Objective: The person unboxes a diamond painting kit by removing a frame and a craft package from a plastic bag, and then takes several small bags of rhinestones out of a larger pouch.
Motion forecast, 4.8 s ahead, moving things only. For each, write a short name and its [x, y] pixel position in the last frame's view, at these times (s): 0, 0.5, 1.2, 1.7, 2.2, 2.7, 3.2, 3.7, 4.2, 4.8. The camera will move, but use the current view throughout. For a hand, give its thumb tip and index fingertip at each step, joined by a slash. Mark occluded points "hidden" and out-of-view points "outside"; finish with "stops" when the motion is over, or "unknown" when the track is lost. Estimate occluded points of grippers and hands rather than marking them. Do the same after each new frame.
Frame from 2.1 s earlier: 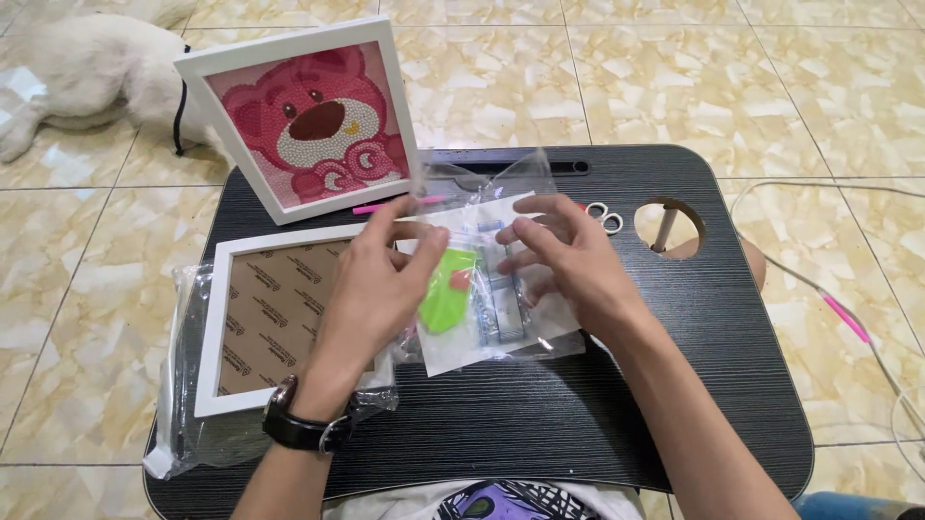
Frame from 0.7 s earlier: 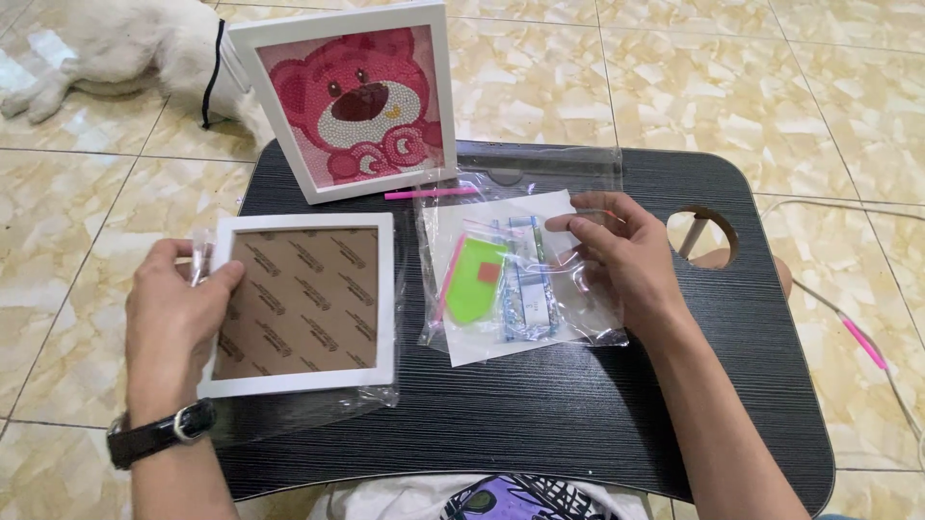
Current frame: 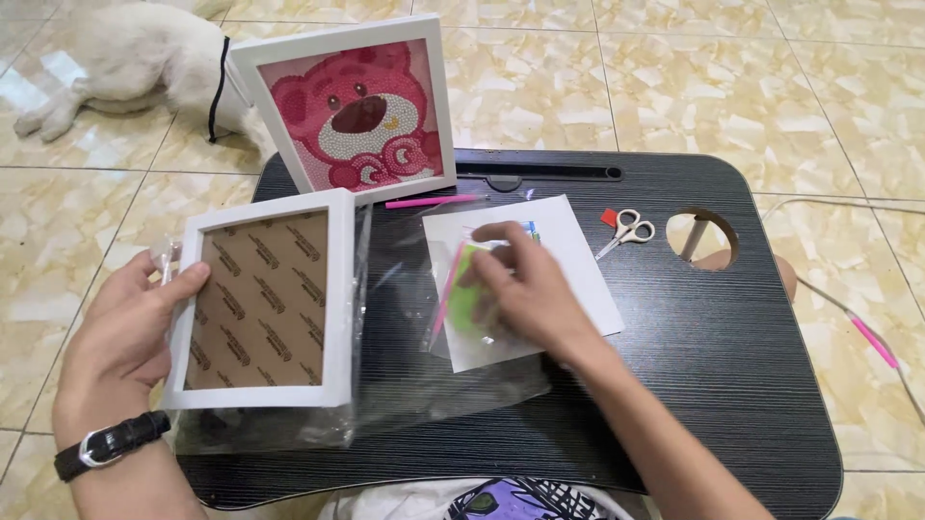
white picture frame with brown backing: [260, 302] [297, 283] [315, 281] [313, 278] [320, 277] [312, 281] stops
clear plastic wrapper: [441, 318] [418, 307] hidden hidden hidden hidden hidden hidden hidden hidden
large clear zipper pouch: [260, 422] [294, 398] [300, 384] [263, 391] stops
green plastic tray: [464, 293] [464, 293] [464, 293] [464, 293] [464, 293] [464, 293] [464, 293] [464, 293] [464, 293] [516, 246]
small zip bag with pink pen: [457, 289] [457, 289] [457, 289] [457, 289] [457, 289] [457, 289] [457, 289] [457, 289] [457, 289] [526, 243]
red wax square: [487, 274] [487, 274] [487, 274] [487, 274] [487, 274] [487, 274] [487, 274] [487, 274] [487, 274] [487, 251]
strip of rhinestone packets: [526, 235] [526, 235] [526, 235] [526, 235] [526, 235] [533, 259] [541, 284] [550, 280] stops
left hand: [202, 266]/[198, 255] [238, 251]/[231, 246] [246, 252]/[226, 247] [317, 239]/[280, 217] [332, 248]/[283, 222] [443, 246]/[431, 216] [545, 275]/[527, 217] [548, 257]/[546, 216] [511, 287]/[507, 221] [512, 266]/[476, 195]
right hand: [473, 254]/[470, 244] [417, 264]/[420, 243] [410, 271]/[425, 268] [364, 281]/[373, 241] [374, 274]/[373, 228] [463, 248]/[470, 213] [547, 261]/[561, 224] [556, 259]/[568, 250] [617, 240]/[608, 223] [525, 272]/[521, 239]

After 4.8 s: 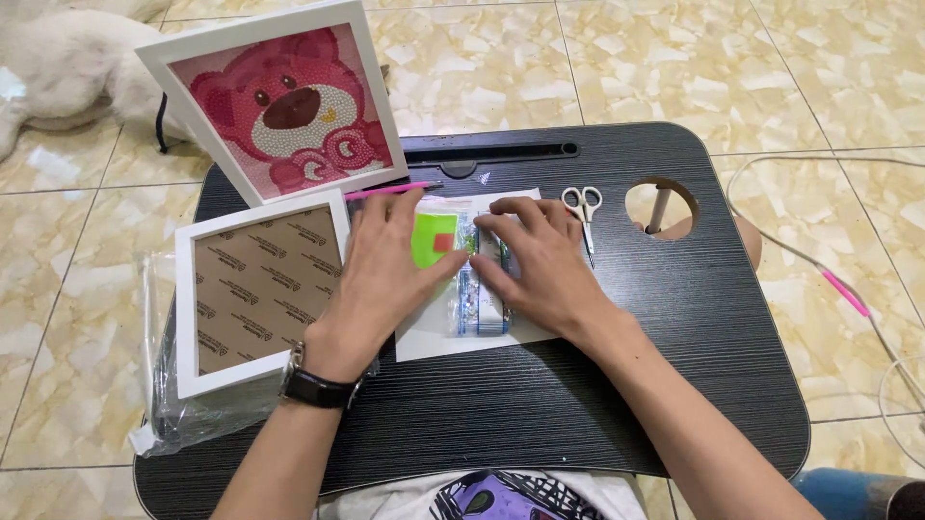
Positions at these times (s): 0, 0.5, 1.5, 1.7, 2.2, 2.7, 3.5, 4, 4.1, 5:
green plastic tray: [434, 241] [457, 231] [458, 269] [450, 265] [462, 259] [473, 252] [472, 223] [472, 229] [473, 230] [482, 229]
small zip bag with pink pen: [437, 238] [457, 229] [467, 261] [462, 258] [490, 229] [496, 235] [484, 223] [494, 227] [495, 227] [503, 226]
red wax square: [442, 243] [459, 242] [469, 276] [455, 272] hidden hidden hidden [472, 240] [472, 241] [482, 240]
left hand: [464, 257]/[421, 186] [458, 259]/[432, 181] [466, 251]/[465, 241] [453, 242]/[453, 233] [514, 222]/[489, 256] [500, 214]/[485, 240] [507, 208]/[492, 226] [472, 265]/[485, 201] [466, 266]/[485, 200] [486, 262]/[501, 197]
right hand: [480, 261]/[475, 227] [500, 215]/[501, 195] [525, 239]/[514, 246] [515, 251]/[512, 265] [499, 248]/[503, 251] [504, 224]/[508, 241] [507, 229]/[496, 210] [534, 220]/[525, 217] [530, 220]/[523, 229] [538, 217]/[544, 208]

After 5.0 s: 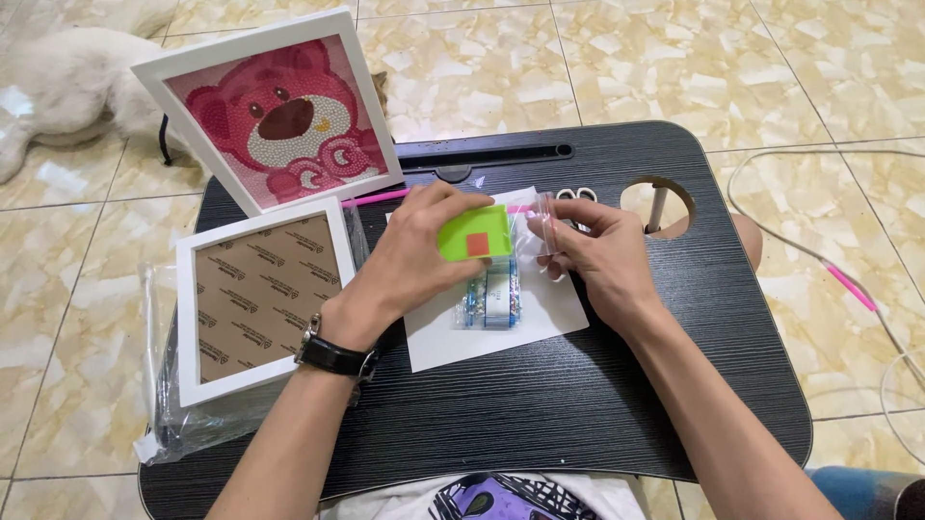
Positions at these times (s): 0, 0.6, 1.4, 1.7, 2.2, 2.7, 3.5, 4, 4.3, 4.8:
diamond painting canvas: [484, 279] [484, 279] [484, 279] [484, 279] [484, 279] [484, 279] [493, 302] [493, 328] stops
green plastic tray: [473, 234] [470, 237] [470, 252] [477, 257] [509, 238] [561, 210] [548, 182] [529, 184] [497, 200] [478, 219]
small zip bag with pink pen: [493, 231] [489, 234] [486, 250] [488, 254] [457, 241] [461, 242] [516, 288] [500, 275] [454, 217] [435, 219]
red wax square: [477, 244] [475, 247] [471, 260] [478, 265] [522, 249] [569, 221] [557, 192] [541, 194] [509, 209] [491, 228]
left hand: [478, 267]/[491, 202] [485, 265]/[490, 203] [501, 284]/[498, 219] [510, 290]/[503, 223] [455, 269]/[454, 217] [449, 266]/[450, 222] [515, 314]/[512, 268] [492, 308]/[491, 268] [459, 250]/[451, 202] [433, 249]/[422, 200]
right hand: [529, 221]/[536, 211] [521, 238]/[522, 233] [508, 247]/[505, 239] [503, 245]/[510, 248] [543, 230]/[543, 225] [597, 215]/[599, 200] [583, 182]/[587, 163] [565, 178]/[568, 160] [528, 190]/[530, 170] [512, 204]/[506, 177]

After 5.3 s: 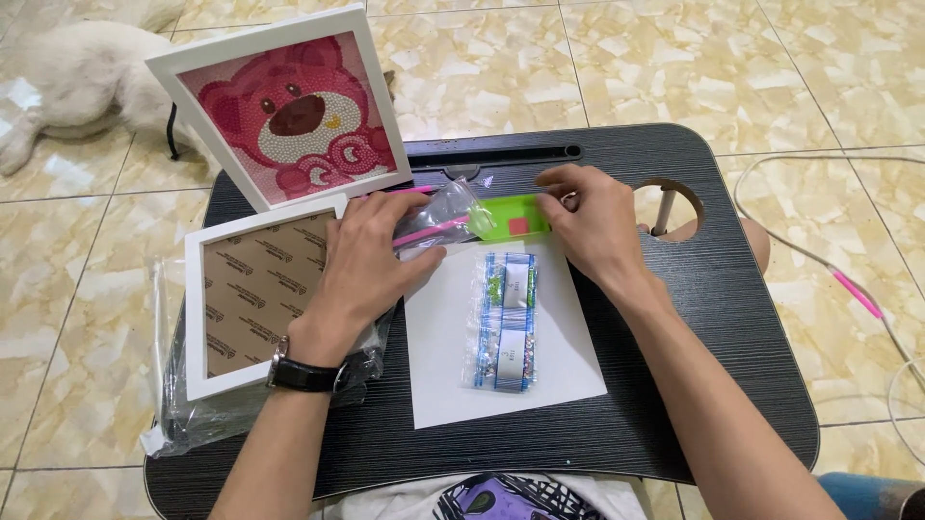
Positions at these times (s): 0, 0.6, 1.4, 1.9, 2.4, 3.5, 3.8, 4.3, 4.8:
small zip bag with pink pen: [438, 221] [444, 218] [462, 216] [466, 213] [463, 230] [444, 264] [443, 264] [445, 268] [438, 266]
red wax square: [517, 225] [511, 216] [502, 203] [466, 235] [430, 267] [411, 319] [411, 317] stops
left hand: [439, 250]/[429, 202] [447, 250]/[433, 199] [466, 252]/[454, 198] [476, 250]/[447, 188] [466, 213]/[447, 201] [448, 202]/[458, 215] [462, 207]/[471, 214] [471, 208]/[474, 214] [460, 210]/[462, 224]
right hand: [543, 199]/[538, 177] [515, 230]/[515, 218] [503, 190]/[504, 186] [516, 186]/[522, 172] [515, 192]/[529, 171] [479, 213]/[483, 202] [481, 216]/[489, 202] [472, 210]/[488, 198] [480, 214]/[499, 204]

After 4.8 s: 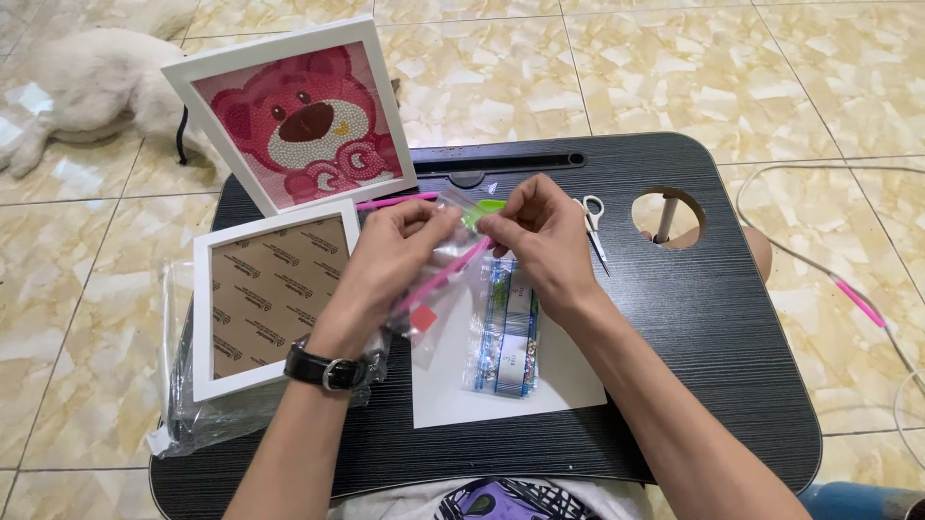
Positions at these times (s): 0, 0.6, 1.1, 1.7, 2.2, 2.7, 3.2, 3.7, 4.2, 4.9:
green plastic tray: [484, 214] [484, 214] [484, 214] [484, 214] [484, 214] [484, 214] [505, 219] stops
small zip bag with pink pen: [442, 272] [371, 273] [308, 278] [301, 283] [294, 288] [286, 293] stops
red wax square: [422, 318] [360, 322] [305, 327] [305, 334] [302, 333] stops
strip of rhinestone packets: [506, 326] [506, 326] [506, 326] [506, 326] [506, 326] [506, 326] [511, 328] [522, 280] [522, 247] [531, 226]
left hand: [465, 217]/[466, 231] [376, 227]/[382, 236] [296, 238]/[300, 256] [277, 247]/[236, 231] [338, 247]/[326, 240] [448, 229]/[457, 209] [491, 243]/[496, 195] [498, 221]/[506, 218] [518, 272]/[506, 207] [512, 224]/[510, 230]
right hand: [484, 221]/[503, 211] [441, 228]/[453, 217] [450, 240]/[450, 235] [476, 228]/[478, 220] [564, 229]/[564, 222] [532, 252]/[534, 241] [507, 295]/[505, 257] [539, 229]/[536, 207] [572, 198]/[567, 193] [512, 263]/[501, 279]

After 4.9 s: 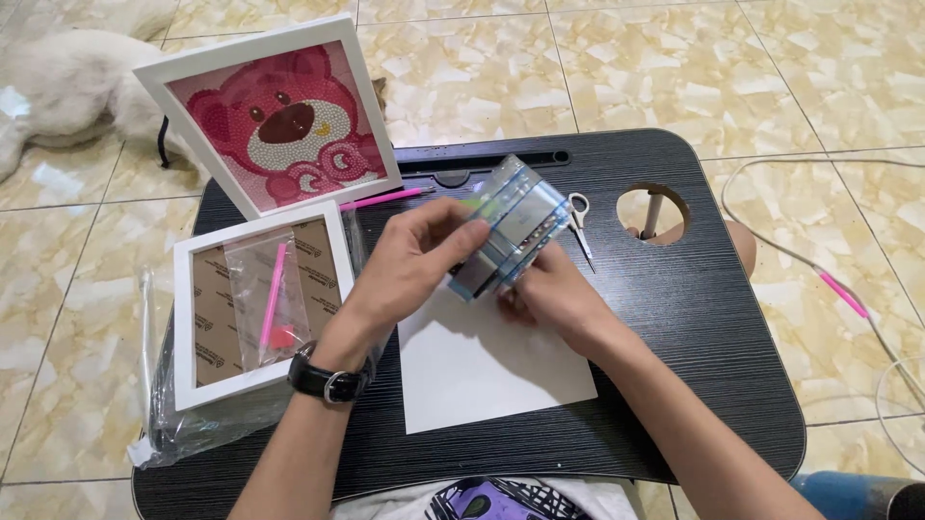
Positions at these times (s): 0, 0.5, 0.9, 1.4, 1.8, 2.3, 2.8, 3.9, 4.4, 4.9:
diamond painting canvas: [491, 332] [483, 326] [507, 343] [538, 363] [634, 306] [515, 294] [513, 288] [524, 320] [525, 320] [520, 300]
strip of rhinestone packets: [506, 228] [406, 207] [404, 232] [391, 215] [371, 232] stops
small white scissors: [578, 222] [578, 222] [578, 222] [578, 222] hidden hidden hidden [571, 210] [579, 192] [579, 193]
left hand: [496, 224]/[494, 229] [388, 192]/[387, 183] [389, 221]/[373, 186] [380, 232]/[374, 199] [492, 232]/[488, 207] [455, 231]/[444, 196] [436, 249]/[421, 244] [500, 303]/[499, 285] [484, 250]/[482, 204] [462, 230]/[465, 188]
right hand: [499, 262]/[488, 279] [456, 317]/[441, 269] [478, 334]/[443, 272] [503, 318]/[480, 294] [613, 243]/[582, 227] [615, 175]/[558, 183] [570, 214]/[586, 174] [567, 219]/[573, 197] [591, 197]/[591, 187] [541, 262]/[536, 249]

